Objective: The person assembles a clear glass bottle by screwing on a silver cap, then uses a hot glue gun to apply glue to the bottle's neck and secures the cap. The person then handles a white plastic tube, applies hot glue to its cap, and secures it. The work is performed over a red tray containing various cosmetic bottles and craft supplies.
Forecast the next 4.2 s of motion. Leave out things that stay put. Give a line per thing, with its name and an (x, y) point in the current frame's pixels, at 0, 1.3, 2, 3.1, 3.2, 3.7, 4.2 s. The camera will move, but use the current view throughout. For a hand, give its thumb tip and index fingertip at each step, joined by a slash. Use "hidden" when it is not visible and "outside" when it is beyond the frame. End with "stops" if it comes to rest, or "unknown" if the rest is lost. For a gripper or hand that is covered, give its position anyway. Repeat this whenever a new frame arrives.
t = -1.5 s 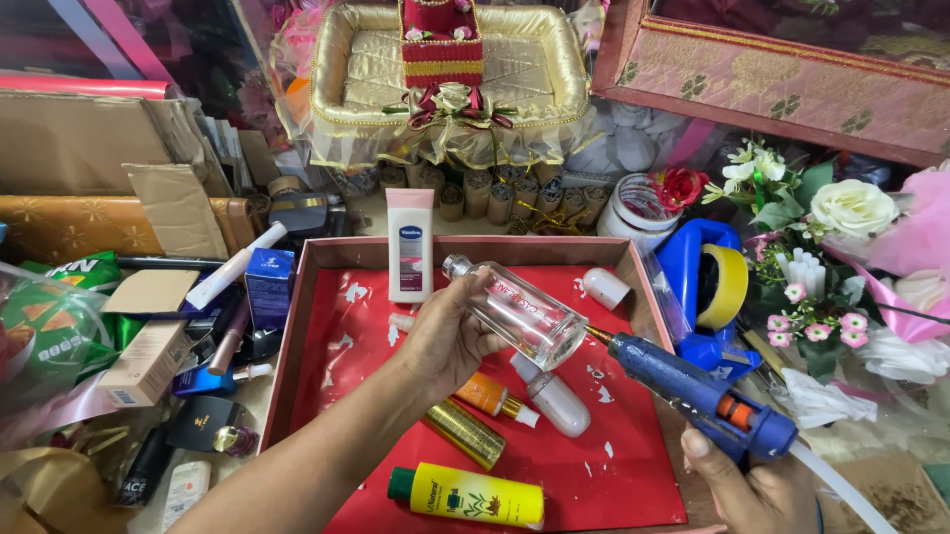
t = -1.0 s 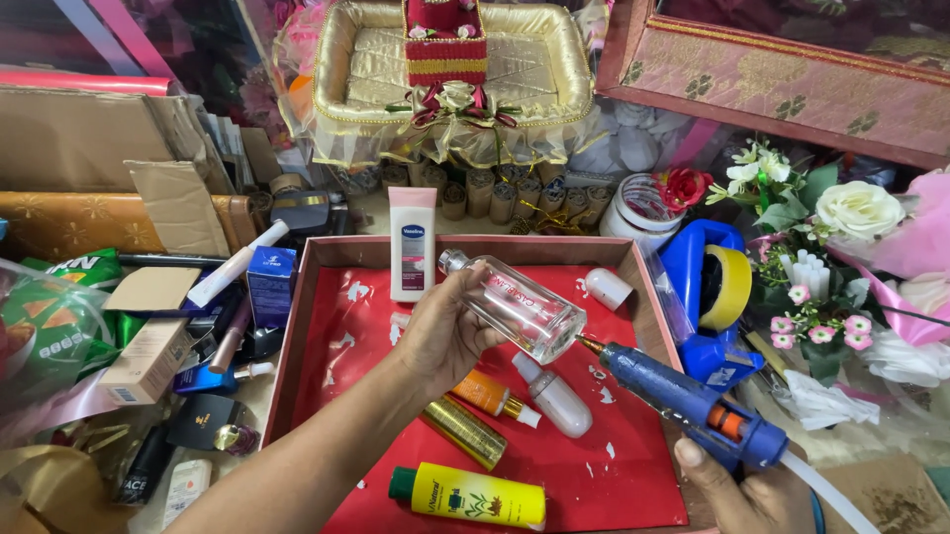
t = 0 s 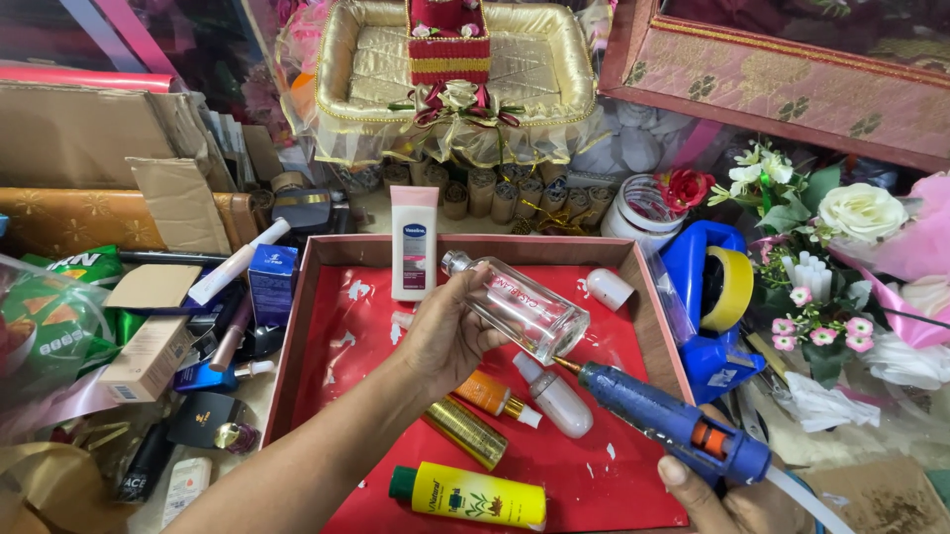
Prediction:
blue hot glue gun: (671, 423) (688, 408) (728, 400) (677, 424) (673, 430) (678, 423) (708, 404)
right hand: (670, 463)/(694, 410) (682, 440)/(690, 404) (714, 442)/(698, 409) (666, 459)/(670, 443) (666, 465)/(677, 441) (675, 461)/(694, 424) (690, 443)/(694, 442)

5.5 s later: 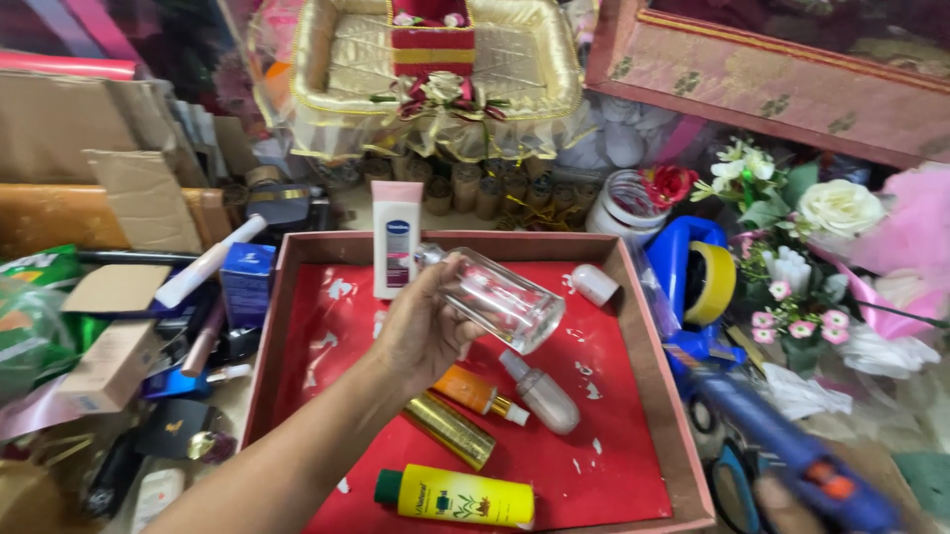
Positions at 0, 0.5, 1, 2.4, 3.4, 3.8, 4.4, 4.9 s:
clear glass bottle with silver cap: (494, 298) (496, 294) (494, 288) (486, 253) stops
blue hot glue gun: (779, 442) (819, 472) (863, 505) hidden hidden hidden hidden hidden
left hand: (462, 262)/(468, 277) (457, 267)/(464, 284) (456, 264)/(463, 277) (498, 255)/(489, 213) (481, 254)/(481, 212) stops

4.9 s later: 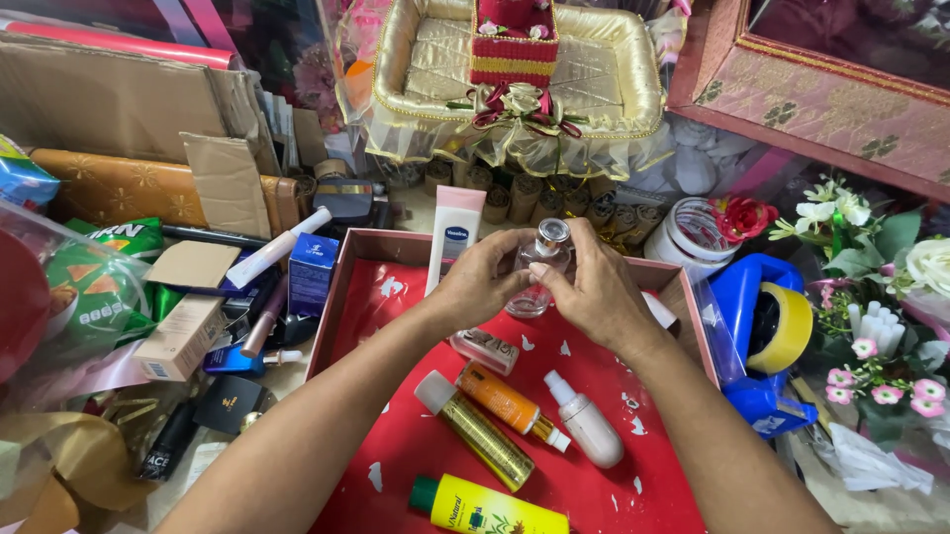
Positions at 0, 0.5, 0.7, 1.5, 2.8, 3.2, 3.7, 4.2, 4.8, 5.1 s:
left hand: (535, 276)/(539, 231) (535, 284)/(540, 242) (539, 292)/(538, 246) (538, 295)/(542, 249) (545, 297)/(539, 258) (542, 305)/(537, 242) (549, 301)/(540, 239) (530, 302)/(508, 238) (530, 302)/(518, 241) (520, 309)/(512, 250)
right hand: (534, 268)/(551, 237) (532, 272)/(547, 240) (534, 277)/(548, 243) (532, 269)/(549, 247) (536, 267)/(547, 237) (556, 246)/(548, 199) (628, 206)/(588, 197) (597, 240)/(584, 229) (587, 248)/(582, 230) (601, 267)/(593, 240)

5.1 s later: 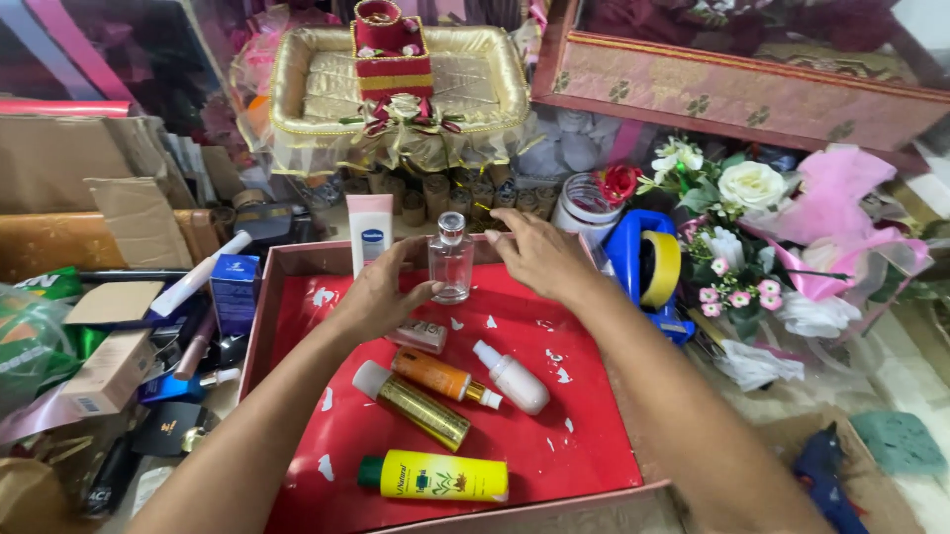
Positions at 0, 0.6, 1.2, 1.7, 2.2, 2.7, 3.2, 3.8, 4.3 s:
clear glass bottle with silver cap: (451, 261) (451, 261) (451, 261) (448, 260) (439, 258) (420, 261) (414, 260) (413, 237) (413, 237)
white Vaseline bottle with pink cap: (371, 240) (371, 240) (371, 240) (371, 240) (371, 240) (370, 247) (382, 243) (387, 231) (358, 213)
left hand: (438, 287)/(424, 238) (440, 277)/(420, 225) (401, 267)/(406, 230) (450, 285)/(439, 245) (445, 278)/(439, 251) (376, 253)/(344, 234) (391, 268)/(357, 238) (393, 257)/(371, 240) (380, 214)/(357, 211)
right hand: (497, 235)/(489, 215) (738, 390)/(715, 345) (485, 279)/(466, 238) (489, 275)/(463, 216) (453, 239)/(434, 211) (444, 245)/(437, 211) (447, 247)/(437, 211) (453, 244)/(447, 196) (460, 234)/(454, 187)

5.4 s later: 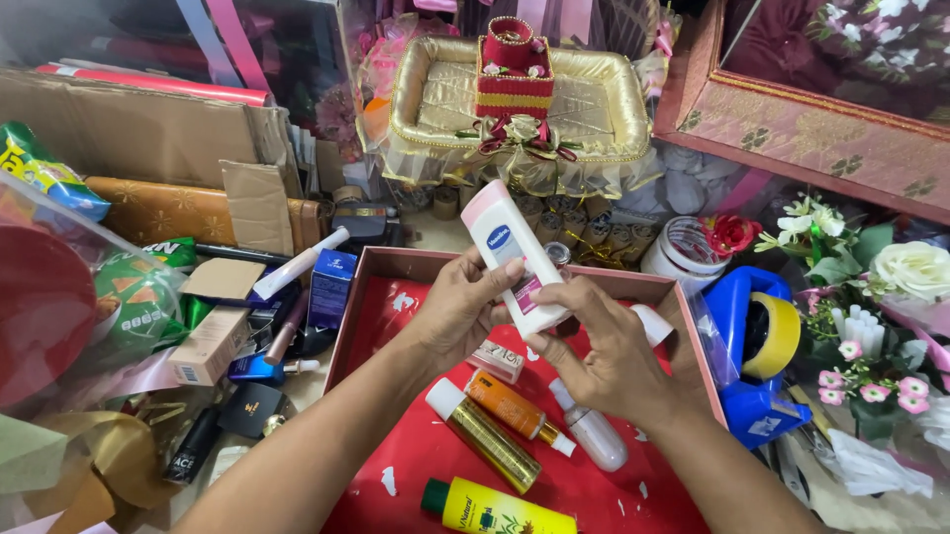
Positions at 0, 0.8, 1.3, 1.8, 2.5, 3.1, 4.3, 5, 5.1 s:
white Vaseline bottle with pink cap: (515, 260) (593, 423) (596, 414) (591, 404) stops
left hand: (527, 263)/(525, 249) (608, 455)/(633, 378) (596, 403)/(618, 388) (584, 400)/(609, 381) (580, 401)/(609, 382) (576, 395)/(607, 379) (569, 400)/(604, 380) stops
right hand: (531, 337)/(530, 291) (605, 474)/(581, 443) (794, 379)/(806, 407) (784, 373)/(784, 395) (803, 433)/(797, 451) (783, 427)/(778, 446) (795, 431)/(788, 450) (783, 426)/(783, 455) (780, 425)/(780, 454)

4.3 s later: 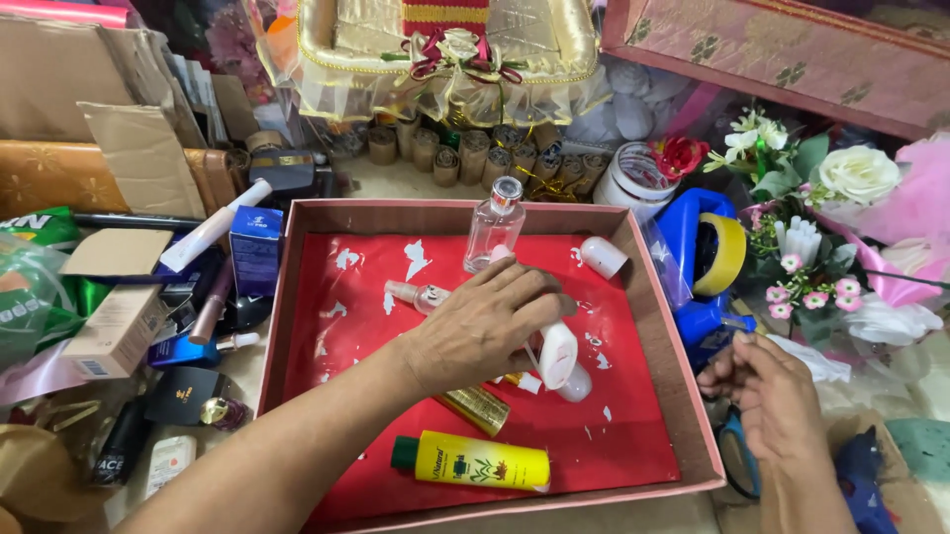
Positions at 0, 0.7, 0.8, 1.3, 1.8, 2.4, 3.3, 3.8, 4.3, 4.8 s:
white Vaseline bottle with pink cap: (549, 341) (550, 343) (550, 343) (550, 343) (542, 328) (540, 328) (538, 325) (542, 344) (533, 320) (538, 325)
strip of clear tape: (735, 323) (730, 321) (728, 322) (716, 342) (604, 390) (558, 340) (554, 329) (557, 349) hidden hidden
left hand: (528, 338)/(562, 314) (523, 341)/(559, 315) (524, 339)/(560, 313) (526, 342)/(561, 314) (539, 364)/(560, 301) (540, 364)/(556, 295) (538, 358)/(557, 296) (544, 360)/(546, 323) (540, 341)/(538, 298) (534, 346)/(536, 304)
right hand: (736, 340)/(731, 357) (726, 336)/(726, 363) (723, 336)/(724, 362) (713, 351)/(711, 380) (634, 381)/(620, 388) (569, 352)/(562, 359) (558, 359)/(564, 318) (567, 320)/(560, 318) (546, 352)/(557, 256) (579, 368)/(600, 250)

